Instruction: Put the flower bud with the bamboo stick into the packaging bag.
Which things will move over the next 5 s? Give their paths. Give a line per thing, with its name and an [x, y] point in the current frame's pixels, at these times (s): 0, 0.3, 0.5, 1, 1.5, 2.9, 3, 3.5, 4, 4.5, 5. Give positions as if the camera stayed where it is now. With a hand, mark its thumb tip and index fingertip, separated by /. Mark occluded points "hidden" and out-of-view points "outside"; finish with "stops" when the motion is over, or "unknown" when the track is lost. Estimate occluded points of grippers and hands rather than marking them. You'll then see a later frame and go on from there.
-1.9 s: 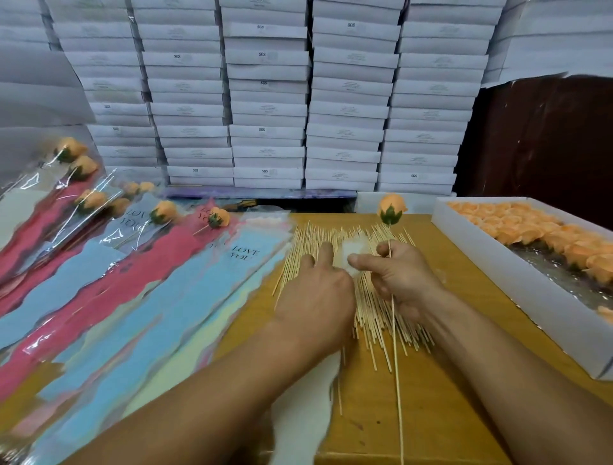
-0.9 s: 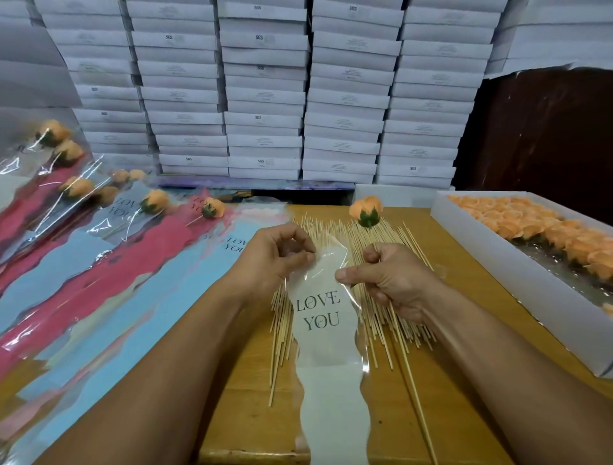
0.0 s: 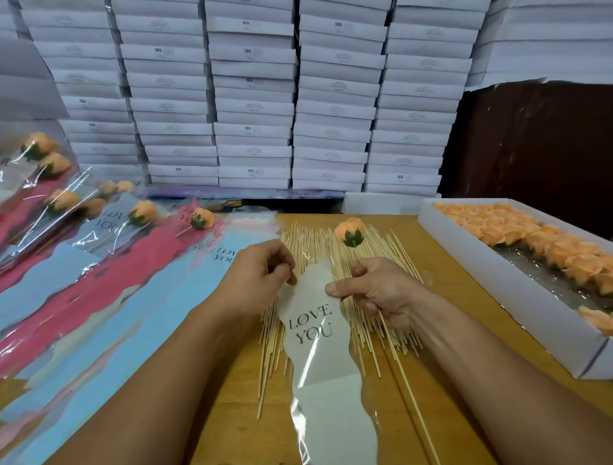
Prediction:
orange flower bud on a bamboo stick: [351, 233] [343, 235] [340, 233] [366, 174] [362, 161] [325, 239] [322, 242] [313, 276] [308, 301] [321, 259] [340, 256]
pale green LOVE YOU packaging bag: [328, 379] [328, 380] [320, 377] [263, 396] [269, 396] [322, 392] [324, 391] [336, 385] [266, 388] [275, 364] [281, 350]
left hand: [283, 266]/[293, 268] [283, 256]/[292, 265] [279, 259]/[291, 264] [299, 275]/[306, 277] [303, 273]/[309, 274] [316, 271]/[320, 271] [315, 267]/[319, 268] [303, 249]/[310, 254] [311, 252]/[317, 254] [328, 277]/[333, 283] [323, 296]/[332, 304]
right hand: [326, 291]/[354, 274] [323, 297]/[348, 278] [332, 249]/[342, 282] [355, 199]/[346, 200] [351, 190]/[339, 190] [328, 230]/[317, 234] [324, 234]/[315, 236] [320, 220]/[308, 258] [300, 285]/[309, 295] [326, 249]/[328, 250] [356, 220]/[348, 246]

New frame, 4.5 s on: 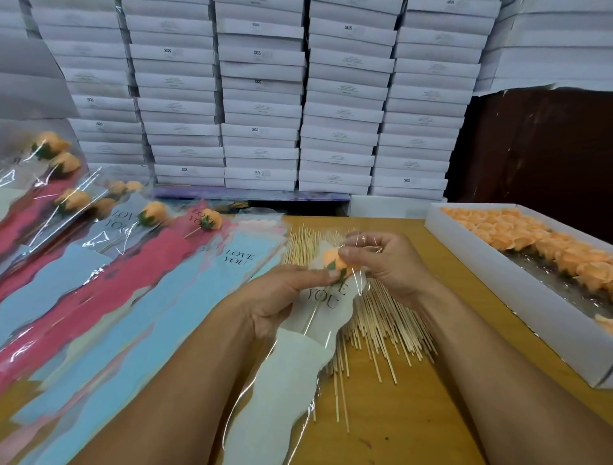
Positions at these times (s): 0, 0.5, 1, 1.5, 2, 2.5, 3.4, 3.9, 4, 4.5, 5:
orange flower bud on a bamboo stick: [335, 264] [354, 260] [300, 217] [266, 214] [302, 198] [270, 153] [1, 133] [18, 160] [21, 161] [11, 164] [11, 164]
pale green LOVE YOU packaging bag: [289, 369] [294, 355] [304, 333] [292, 334] [314, 310] [230, 264] outside outside outside outside outside
left hand: [344, 282]/[346, 288] [340, 301]/[346, 309] [315, 260]/[315, 263] [289, 247]/[290, 252] [308, 253]/[309, 263] [261, 233]/[258, 242] outside outside outside [82, 212]/[64, 178] [315, 258]/[319, 247]
right hand: [341, 253]/[341, 254] [369, 224]/[361, 251] [358, 227]/[341, 262] [295, 354]/[296, 363] [301, 304]/[306, 317] [306, 264]/[296, 285] [302, 284]/[289, 289] [299, 291]/[291, 297] [300, 291]/[291, 298] [369, 240]/[361, 240] [373, 245]/[366, 245]

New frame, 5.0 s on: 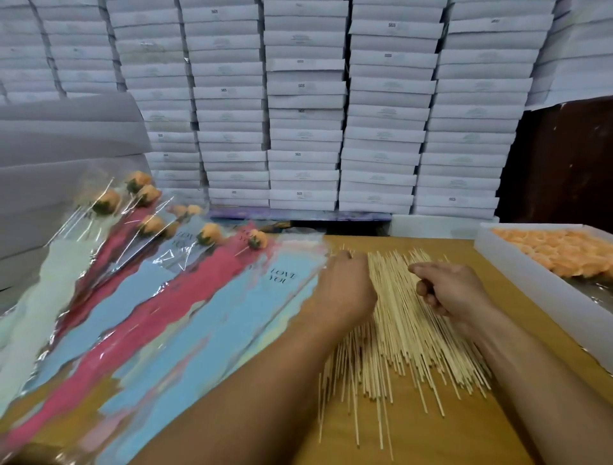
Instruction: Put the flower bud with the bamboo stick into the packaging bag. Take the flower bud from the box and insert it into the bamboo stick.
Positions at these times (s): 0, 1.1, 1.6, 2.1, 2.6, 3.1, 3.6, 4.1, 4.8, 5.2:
orange flower bud: hidden hidden hidden [440, 267] [377, 265] [361, 264] [362, 265] [355, 244] [350, 242] [350, 240]
thin bamboo stick: hidden hidden hidden hidden hidden hidden [463, 330] [447, 343] [456, 371] [438, 386]
left hand: [356, 279]/[360, 269] [420, 296]/[409, 290] [412, 295]/[402, 294] [438, 289]/[414, 252] [388, 270]/[383, 274] [374, 267]/[366, 274] [375, 267]/[365, 274] [360, 249]/[364, 251] [355, 242]/[360, 248] [353, 237]/[359, 242]
right hand: [416, 268]/[408, 268] outside outside [430, 266]/[437, 274] [411, 280]/[423, 298] [420, 296]/[419, 300] [427, 308]/[427, 315] [406, 300]/[391, 300] [402, 280]/[387, 271] [382, 288]/[366, 255]

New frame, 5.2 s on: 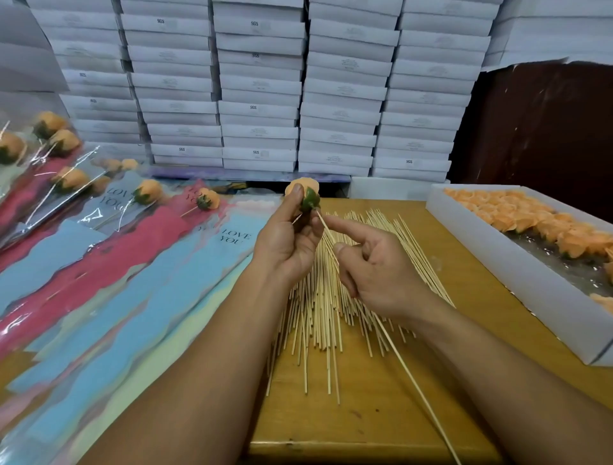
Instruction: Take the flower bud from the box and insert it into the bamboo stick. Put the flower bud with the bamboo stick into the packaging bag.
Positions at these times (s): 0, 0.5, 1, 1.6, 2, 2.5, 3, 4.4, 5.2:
orange flower bud: [304, 194] [308, 193] [310, 193] [320, 206] [344, 219] [340, 223] [342, 218] [324, 204] [345, 207]
thin bamboo stick: [385, 333] [397, 338] [399, 338] [400, 346] [417, 336] [415, 336] [401, 336] [382, 336] [352, 335]
light blue LOVE YOU packaging bag: [153, 316] [153, 316] [153, 316] [153, 316] [153, 316] [153, 316] [156, 328] [343, 328] [325, 352]
left hand: [307, 190]/[313, 196] [310, 189]/[318, 197] [314, 191]/[320, 198] [325, 207]/[322, 212] [321, 220]/[306, 223] [238, 241]/[230, 247] [235, 232]/[233, 233] [297, 237]/[294, 220] [315, 250]/[314, 227]
right hand: [335, 241]/[319, 207] [340, 243]/[321, 209] [341, 241]/[323, 206] [340, 246]/[331, 220] [361, 245]/[345, 250] [359, 249]/[344, 255] [357, 249]/[346, 260] [338, 253]/[331, 271] [342, 246]/[334, 261]

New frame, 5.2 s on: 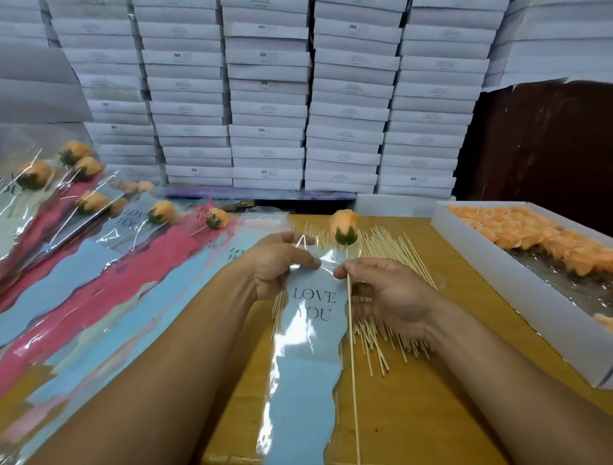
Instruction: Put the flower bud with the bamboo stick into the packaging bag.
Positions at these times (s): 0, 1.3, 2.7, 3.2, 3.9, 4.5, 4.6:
orange flower bud: [345, 227] [383, 199] [377, 123] [349, 159] [328, 211] [329, 229] [329, 232]
thin bamboo stick: [352, 353] [379, 334] [350, 207] [325, 256] [310, 304] [309, 320] [306, 322]
light blue LOVE YOU packaging bag: [306, 369] [296, 382] [267, 368] [281, 368] [281, 355] [284, 369] [284, 372]
left hand: [318, 268]/[317, 245] [311, 261]/[321, 268] [310, 253]/[325, 262] [310, 237]/[312, 254] [316, 238]/[313, 240] [326, 249]/[325, 253] [327, 251]/[327, 254]
right hand: [343, 265]/[334, 280] [378, 228]/[371, 239] [372, 156]/[362, 162] [343, 188]/[337, 195] [343, 212]/[321, 232] [336, 224]/[325, 228] [335, 229]/[328, 226]

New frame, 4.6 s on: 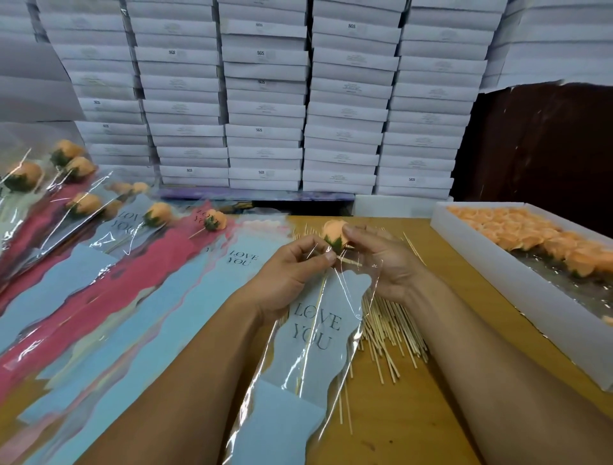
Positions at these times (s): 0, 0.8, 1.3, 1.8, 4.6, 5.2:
orange flower bud: [334, 235] [326, 281] [309, 260] [317, 245] [60, 148] [63, 246]
thin bamboo stick: [312, 328] [302, 339] [310, 312] [313, 288] hidden [23, 260]
light blue LOVE YOU packaging bag: [295, 383] [277, 391] [318, 368] [317, 350] outside [17, 285]
left hand: [333, 255]/[334, 258] [322, 243]/[324, 249] [295, 225]/[294, 231] [300, 213]/[276, 208] [125, 216]/[110, 192] [357, 278]/[342, 275]
right hand: [341, 232]/[332, 229] [345, 216]/[332, 265] [306, 310]/[312, 317] [307, 306]/[302, 300] [311, 265]/[302, 273] [368, 247]/[365, 258]

